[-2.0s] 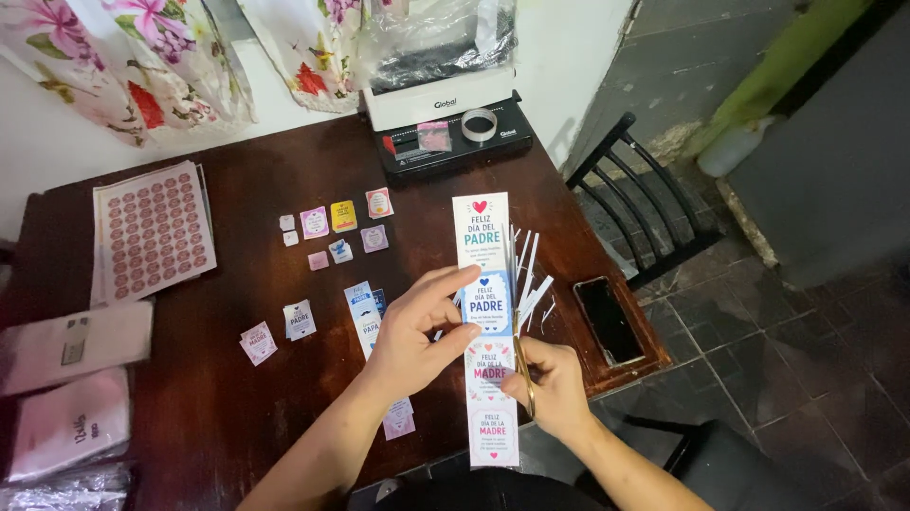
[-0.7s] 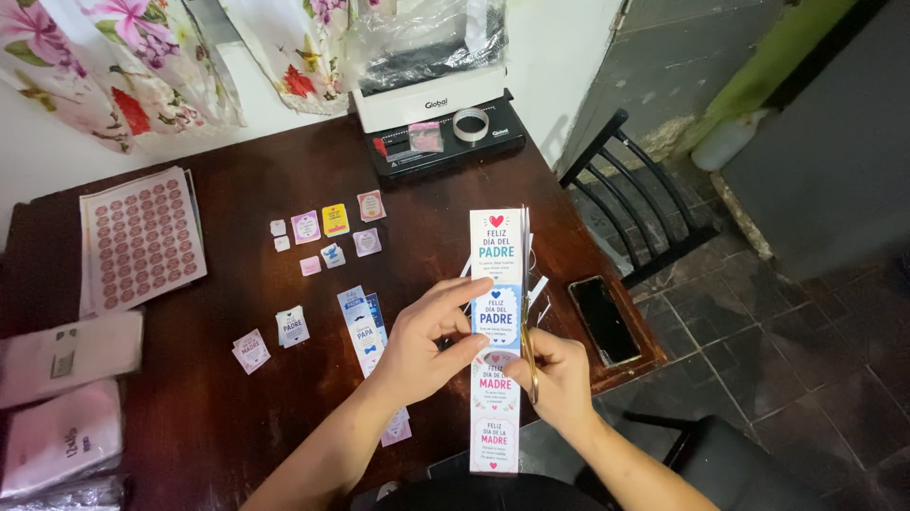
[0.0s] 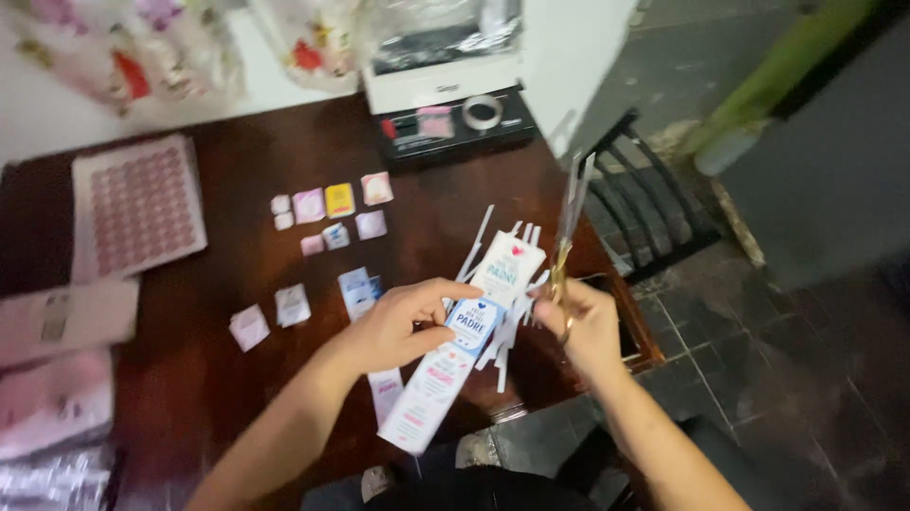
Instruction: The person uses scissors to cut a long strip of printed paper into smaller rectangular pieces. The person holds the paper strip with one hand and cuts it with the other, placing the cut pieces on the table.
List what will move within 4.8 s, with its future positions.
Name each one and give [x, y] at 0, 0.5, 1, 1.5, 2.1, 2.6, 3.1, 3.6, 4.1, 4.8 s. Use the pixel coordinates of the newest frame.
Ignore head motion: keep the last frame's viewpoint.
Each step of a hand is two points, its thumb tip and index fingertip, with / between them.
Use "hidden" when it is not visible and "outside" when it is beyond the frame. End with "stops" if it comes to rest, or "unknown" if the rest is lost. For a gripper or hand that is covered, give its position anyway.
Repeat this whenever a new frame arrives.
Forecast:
gold-handled scissors: [564, 250] [388, 211] [313, 236] [338, 345] [305, 269] [296, 290] [365, 312] [348, 337] stops
white Feliz Día del Padre/Madre paper strip: [461, 342] [300, 302] [204, 348] [229, 340] [216, 376] [196, 399] [233, 349] [277, 335] stops
white card with dark PADRE lettering: [291, 305] [291, 305] [291, 305] [291, 305] [291, 305] [293, 309] [311, 304] hidden hidden hidden
left hand: [446, 338]/[474, 296] [247, 373]/[247, 372] [233, 343]/[232, 334] [249, 322]/[260, 305] [236, 351]/[240, 343] [218, 370]/[223, 361] [252, 331]/[263, 315] [299, 322]/[311, 313] stops
right hand: [535, 307]/[535, 297] [361, 270]/[368, 273] [290, 289]/[296, 286] [358, 381]/[368, 383] [317, 294]/[320, 275] [319, 303]/[319, 291] [369, 340]/[374, 347] [364, 365]/[367, 374] [361, 362]/[367, 371] [365, 370]/[363, 373]

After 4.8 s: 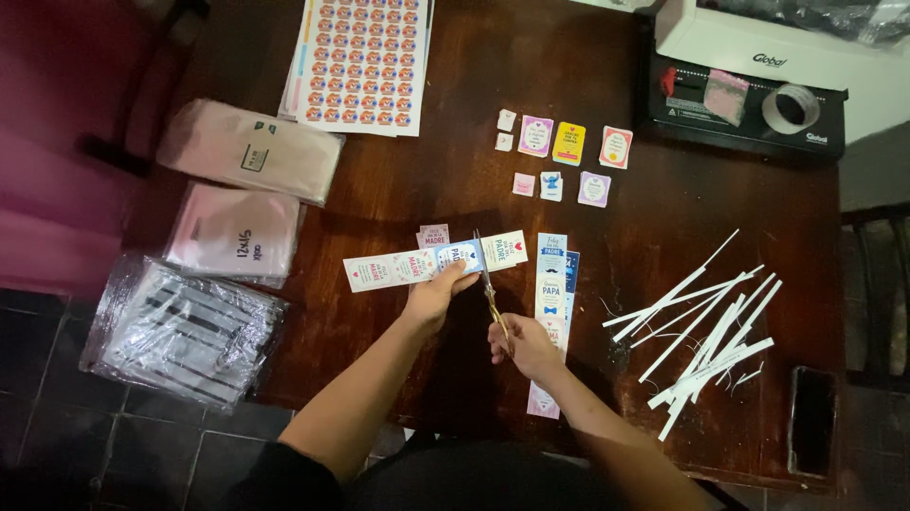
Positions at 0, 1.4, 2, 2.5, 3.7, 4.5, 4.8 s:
gold-handled scissors: [489, 294] [521, 312] [642, 371] [672, 391] [631, 290] [506, 300] [503, 297]
white Feliz Día del Padre/Madre paper strip: [435, 261] [439, 266] [581, 292] [617, 307] [526, 296] [473, 261] [472, 261]
left hand: [461, 261]/[470, 258] [489, 268]/[498, 259] [633, 314]/[635, 309] [672, 335]/[676, 326] [568, 311]/[570, 305] [476, 268]/[481, 256] [475, 268]/[478, 256]
right hand: [495, 335]/[491, 337] [516, 350]/[519, 362] [624, 408]/[621, 416] [652, 426]/[646, 437] [595, 316]/[595, 328] [507, 342]/[510, 349] [506, 335]/[509, 347]

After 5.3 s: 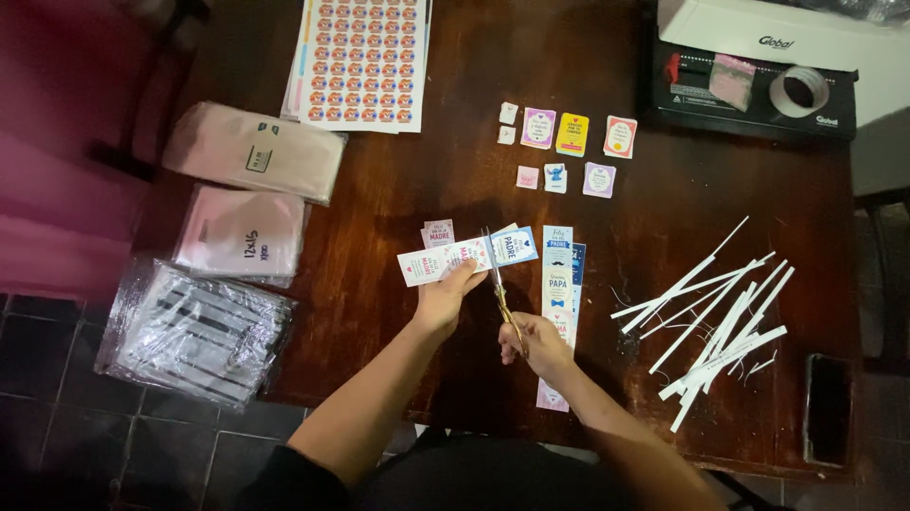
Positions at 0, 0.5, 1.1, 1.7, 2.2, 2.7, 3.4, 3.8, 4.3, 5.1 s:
gold-handled scissors: [499, 290] [498, 292] [496, 292] [511, 296] [633, 351] [686, 388] [694, 390] [652, 300] [492, 247] [474, 199]
white Feliz Día del Padre/Madre paper strip: [468, 255] [465, 256] [442, 261] [453, 259] [586, 291] [648, 319] [653, 325] [573, 317] [427, 266] [417, 191]
pale pink MADRE card: [438, 233] [438, 233] [438, 233] [438, 233] [438, 233] [438, 233] [438, 233] [438, 233] [438, 233] [419, 231]
left hand: [470, 262]/[472, 249] [469, 263]/[472, 253] [469, 262]/[469, 252] [482, 260]/[485, 250] [622, 308]/[626, 293] [683, 339]/[687, 323] [685, 343]/[685, 329] [602, 331]/[604, 326] [416, 275]/[420, 270] [404, 202]/[407, 194]
right hand: [503, 326]/[505, 341] [500, 329]/[500, 340] [497, 328]/[500, 340] [513, 335]/[515, 346] [624, 402]/[614, 411] [671, 430]/[663, 442] [671, 422]/[670, 442] [620, 332]/[617, 343] [484, 276]/[490, 290] [460, 219]/[448, 238]

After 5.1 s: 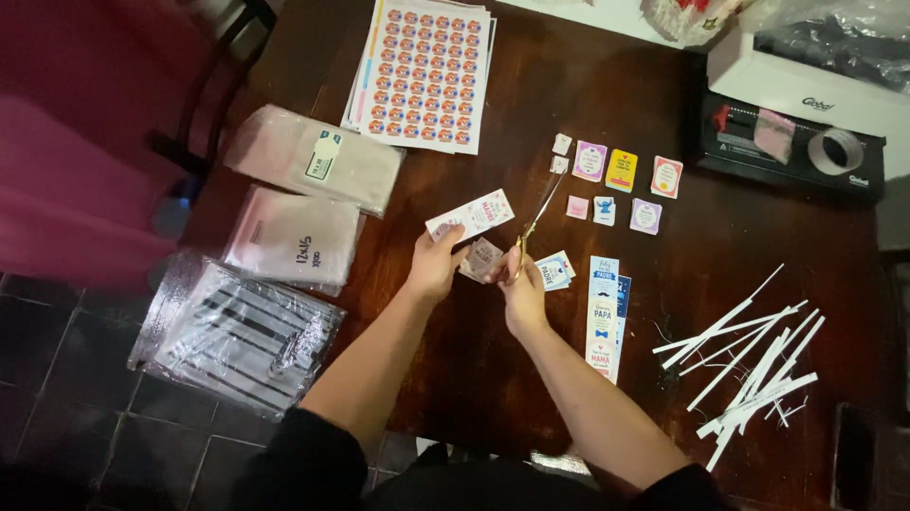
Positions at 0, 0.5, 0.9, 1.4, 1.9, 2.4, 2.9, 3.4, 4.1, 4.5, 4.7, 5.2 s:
gold-handled scissors: [529, 230] [504, 310] [479, 302] [480, 302] [481, 301] [481, 303] [479, 301] [482, 306] [652, 374] [722, 420] [753, 434] [767, 442]
white Feliz Día del Padre/Madre paper strip: [469, 217] [456, 238] [459, 259] [463, 260] [468, 261] [467, 262] [465, 264] [442, 270] [637, 312] [724, 356] [761, 375] [773, 385]
left hand: [457, 227]/[458, 218] [443, 250]/[449, 240] [447, 267]/[452, 260] [452, 269]/[457, 263] [457, 269]/[460, 263] [456, 268]/[459, 263] [454, 269]/[458, 264] [452, 269]/[454, 267] [646, 318]/[649, 313] [731, 364]/[731, 357] [766, 382]/[767, 374] [777, 393]/[773, 387]
right hand: [514, 249]/[499, 266] [509, 345]/[511, 358] [486, 338]/[486, 347] [484, 339]/[488, 348] [485, 337]/[489, 348] [482, 333]/[488, 350] [478, 332]/[488, 351] [484, 336]/[492, 355] [641, 418]/[636, 429] [704, 461]/[701, 476] [734, 477]/[731, 493] [746, 482]/[745, 502]

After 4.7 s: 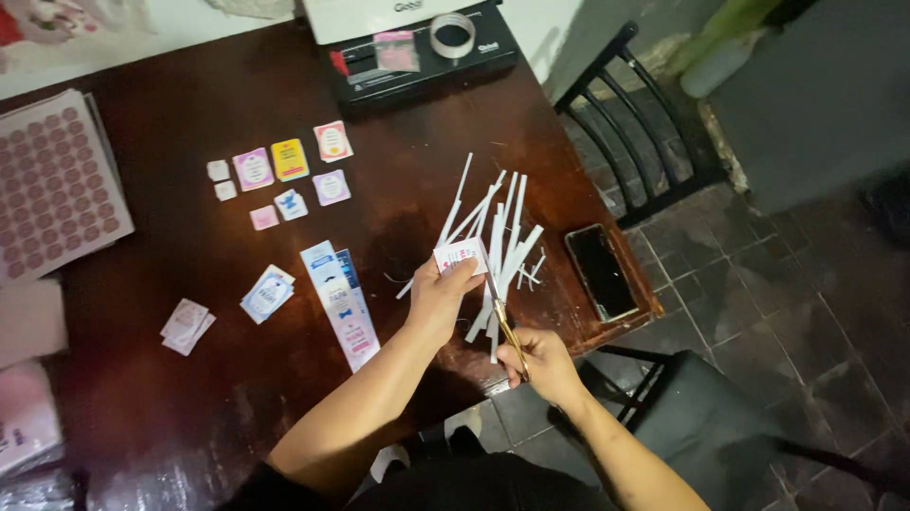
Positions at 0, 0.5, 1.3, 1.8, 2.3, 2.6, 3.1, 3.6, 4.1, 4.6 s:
gold-handled scissors: [498, 305] [515, 303] [530, 308] [494, 303] [382, 304] [378, 312] [368, 315] [388, 253] [347, 214] [386, 201]
white Feliz Día del Padre/Madre paper strip: [458, 258] [481, 258] [362, 262] [201, 313] [187, 327] stops
blue and pink Papá/Mamá paper strips: [346, 315] [346, 315] [346, 315] [346, 315] [353, 331] [355, 330] [361, 328] [364, 327] [362, 327] [352, 325]
left hand: [471, 260]/[474, 253] [492, 262]/[494, 258] [357, 273]/[354, 274] [200, 323]/[171, 330] [354, 337]/[335, 326] [357, 336]/[347, 325] [356, 313]/[336, 304] [370, 321]/[342, 300] [362, 322]/[335, 295] [369, 322]/[350, 317]
right hand: [498, 350]/[507, 363] [513, 347]/[524, 362] [523, 340]/[526, 355] [491, 340]/[497, 352] [382, 337]/[388, 353] [376, 336]/[384, 353] [371, 347]/[373, 357] [380, 293]/[398, 295] [365, 261]/[377, 227] [379, 244]/[386, 233]

